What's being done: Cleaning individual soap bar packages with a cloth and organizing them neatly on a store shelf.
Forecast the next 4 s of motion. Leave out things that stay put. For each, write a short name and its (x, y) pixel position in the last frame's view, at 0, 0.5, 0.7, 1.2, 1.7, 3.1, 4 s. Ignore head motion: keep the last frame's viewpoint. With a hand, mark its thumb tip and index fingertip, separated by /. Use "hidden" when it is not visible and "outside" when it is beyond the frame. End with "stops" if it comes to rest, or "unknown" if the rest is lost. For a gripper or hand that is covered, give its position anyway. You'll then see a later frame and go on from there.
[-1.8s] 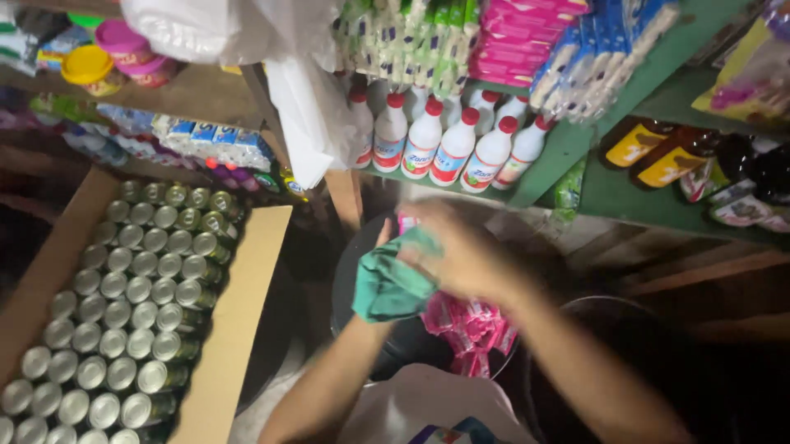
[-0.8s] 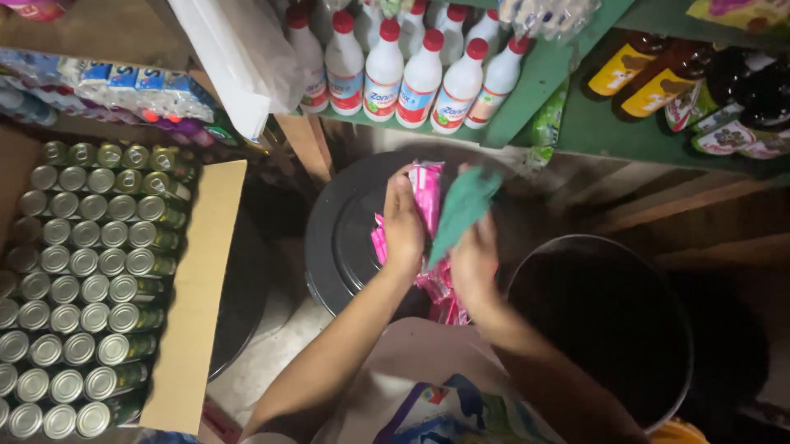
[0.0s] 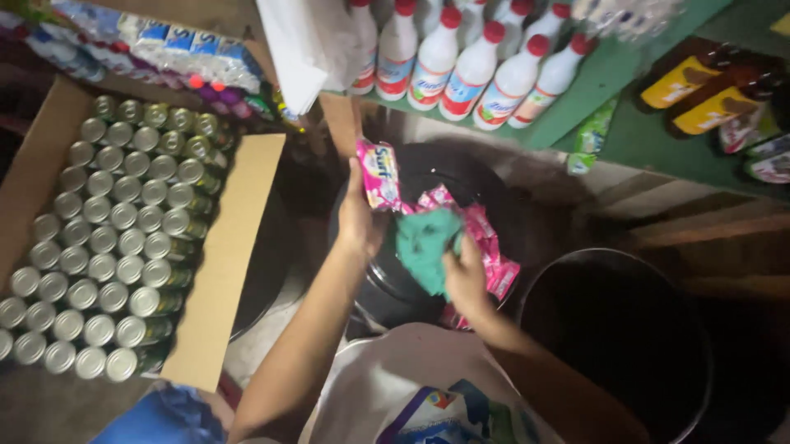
green cleaning cloth: (427, 247) (387, 261) (399, 260) stops
pink Surf soap bar: (379, 175) (346, 199) (366, 202) (495, 149) outside outside hidden
left hand: (349, 154)/(386, 165) (316, 194)/(345, 185) (352, 202)/(350, 177) (485, 183)/(479, 116) outside outside (378, 162)/(386, 166)
right hand: (441, 255)/(439, 241) (399, 299)/(403, 278) (406, 270)/(409, 250) (505, 184)/(536, 138) outside outside (426, 265)/(422, 249)

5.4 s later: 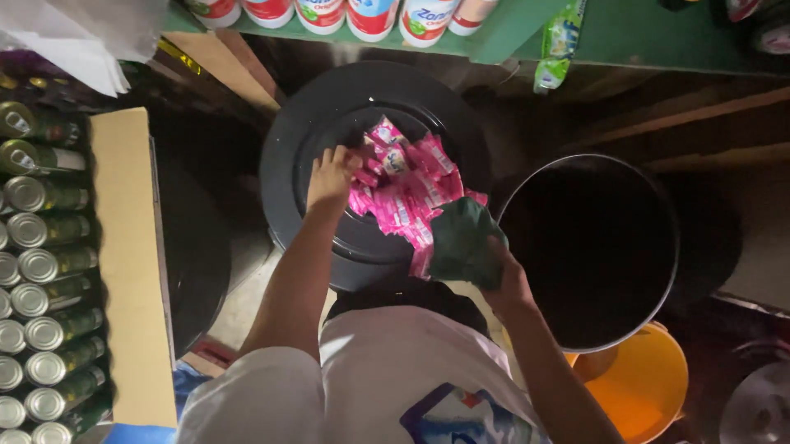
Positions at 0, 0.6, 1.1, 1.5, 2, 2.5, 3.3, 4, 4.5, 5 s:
green cleaning cloth: (467, 242) (428, 194) (389, 146) (402, 140) (425, 136) (375, 151) (354, 164) (344, 209) (341, 259) (341, 259)
pink Surf soap bar: (359, 176) (373, 211) (385, 158) (383, 144) (400, 141) (391, 165) (338, 162) (256, 186) (307, 197) (440, 121)
left hand: (355, 178)/(355, 169) (365, 208)/(358, 198) (374, 162)/(385, 129) (376, 148)/(385, 116) (386, 145)/(382, 109) (374, 131)/(386, 112) (298, 147)/(352, 154) (215, 179)/(255, 165) (270, 184)/(306, 196) (403, 178)/(349, 19)
right hand: (478, 256)/(480, 237) (425, 202)/(438, 177) (380, 195)/(385, 137) (390, 183)/(393, 128) (417, 159)/(431, 102) (386, 190)/(393, 129) (356, 188)/(362, 143) (342, 245)/(335, 223) (357, 237)/(372, 188) (446, 169)/(473, 88)

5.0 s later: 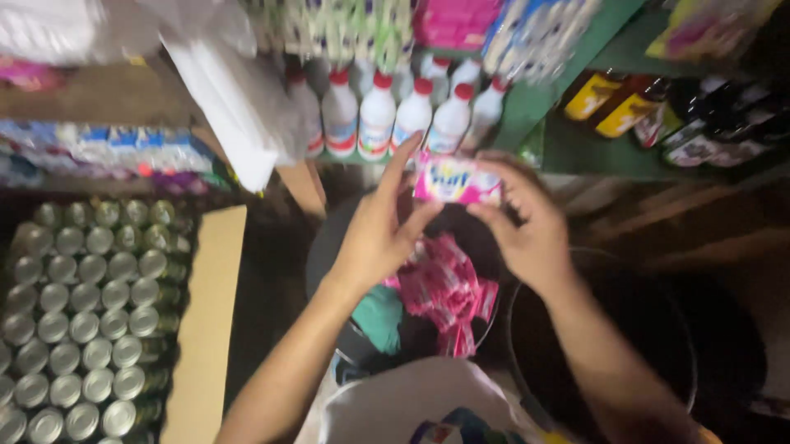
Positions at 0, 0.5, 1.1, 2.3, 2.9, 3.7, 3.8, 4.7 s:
green cleaning cloth: (379, 318) (379, 318) (379, 318) (369, 299) (458, 305) (430, 234) (417, 223) (416, 208)
pink Surf soap bar: (458, 181) outside outside hidden hidden hidden hidden hidden
pink Surf soap bar: hidden (385, 281) (385, 281) (385, 281) (387, 275) (393, 246) (387, 243) (405, 226)
left hand: (439, 211)/(417, 138) outside outside (354, 325)/(360, 317) (394, 274)/(377, 272) (376, 234)/(397, 238) (374, 228)/(400, 232) (396, 224)/(411, 221)
right hand: (462, 208)/(473, 166) outside outside (382, 332)/(377, 316) (492, 299)/(477, 305) (429, 244)/(444, 222) (424, 247)/(428, 224) (407, 233)/(417, 208)

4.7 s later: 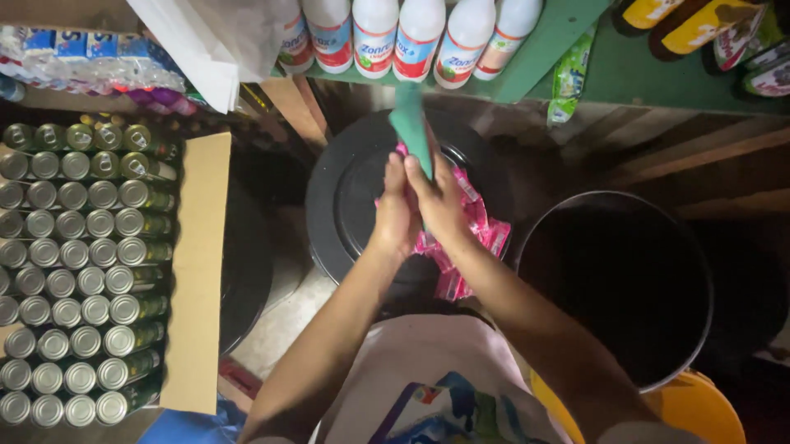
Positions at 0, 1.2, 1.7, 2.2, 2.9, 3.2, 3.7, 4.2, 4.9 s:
green cleaning cloth: (412, 130) (394, 163) (400, 155) (378, 169) (362, 246) stops
pink Surf soap bar: (401, 153) hidden hidden (361, 175) (348, 189) (396, 154) (459, 67) outside outside
left hand: (389, 150)/(411, 146) (381, 141)/(373, 117) (388, 135)/(407, 136) (341, 157)/(359, 153) (320, 171)/(322, 171) (368, 171)/(357, 142) (436, 66)/(408, 9) outside outside
right hand: (400, 163)/(416, 130) (401, 186)/(405, 150) (399, 185)/(399, 167) (371, 201)/(373, 197) (358, 216)/(365, 180) (403, 180)/(431, 126) (473, 42)/outside unknown

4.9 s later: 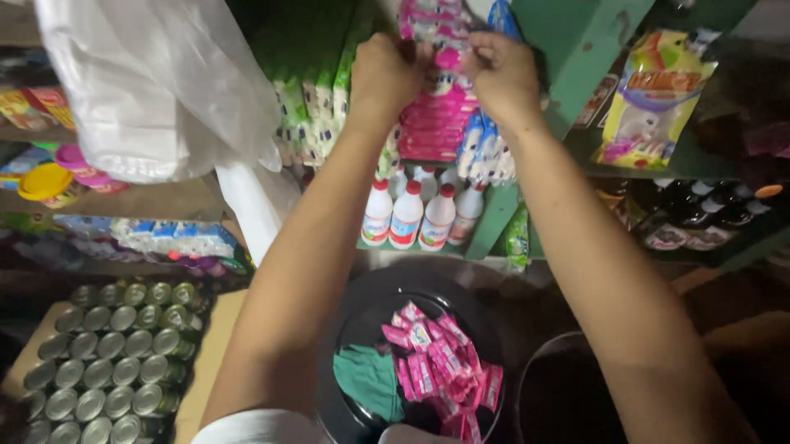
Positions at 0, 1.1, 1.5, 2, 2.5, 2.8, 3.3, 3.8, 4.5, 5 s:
green cleaning cloth: (369, 381) (370, 353) (392, 338) (392, 344) (420, 333) (423, 334) (392, 317) (412, 345) (429, 359) (433, 338)
left hand: (423, 49)/(405, 58) (364, 389)/(368, 389) (364, 351)/(385, 347) (371, 336)/(406, 330) (393, 345)/(404, 337) (398, 342)/(400, 324) (392, 327)/(395, 322) (421, 346)/(417, 335) (397, 341)/(412, 330) (446, 360)/(424, 338)
right hand: (470, 58)/(471, 37) (387, 377)/(387, 360) (390, 376)/(381, 369) (395, 376)/(389, 338) (451, 322)/(447, 316) (439, 338)/(449, 315) (405, 352)/(402, 328) (419, 344)/(426, 321) (456, 355)/(436, 356) (448, 346)/(441, 336)

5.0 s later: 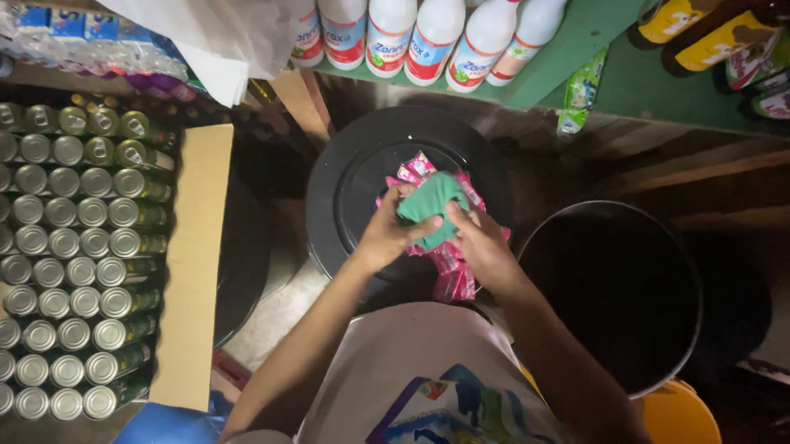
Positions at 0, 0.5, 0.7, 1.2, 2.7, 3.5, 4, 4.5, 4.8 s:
green cleaning cloth: (433, 207) (515, 250) (520, 266) (442, 238) (467, 154) (422, 220) (448, 161) (459, 167) (408, 238)
pink Surf soap bar: (397, 181) (397, 181) (399, 186) (363, 210) (402, 232) (389, 245) (406, 256) (421, 246) (342, 224)
left hand: (445, 229)/(421, 199) (387, 207)/(385, 190) (395, 208)/(398, 188) (368, 198)/(367, 199) (351, 163)/(416, 159) (377, 171)/(426, 185) (379, 170)/(424, 182) (380, 179)/(420, 187) (309, 192)/(344, 189)
right hand: (449, 213)/(442, 199) (535, 234)/(521, 240) (532, 246)/(516, 246) (447, 201)/(440, 218) (487, 138)/(498, 120) (410, 224)/(431, 192) (428, 174)/(459, 156) (442, 160)/(455, 157) (411, 236)/(417, 205)

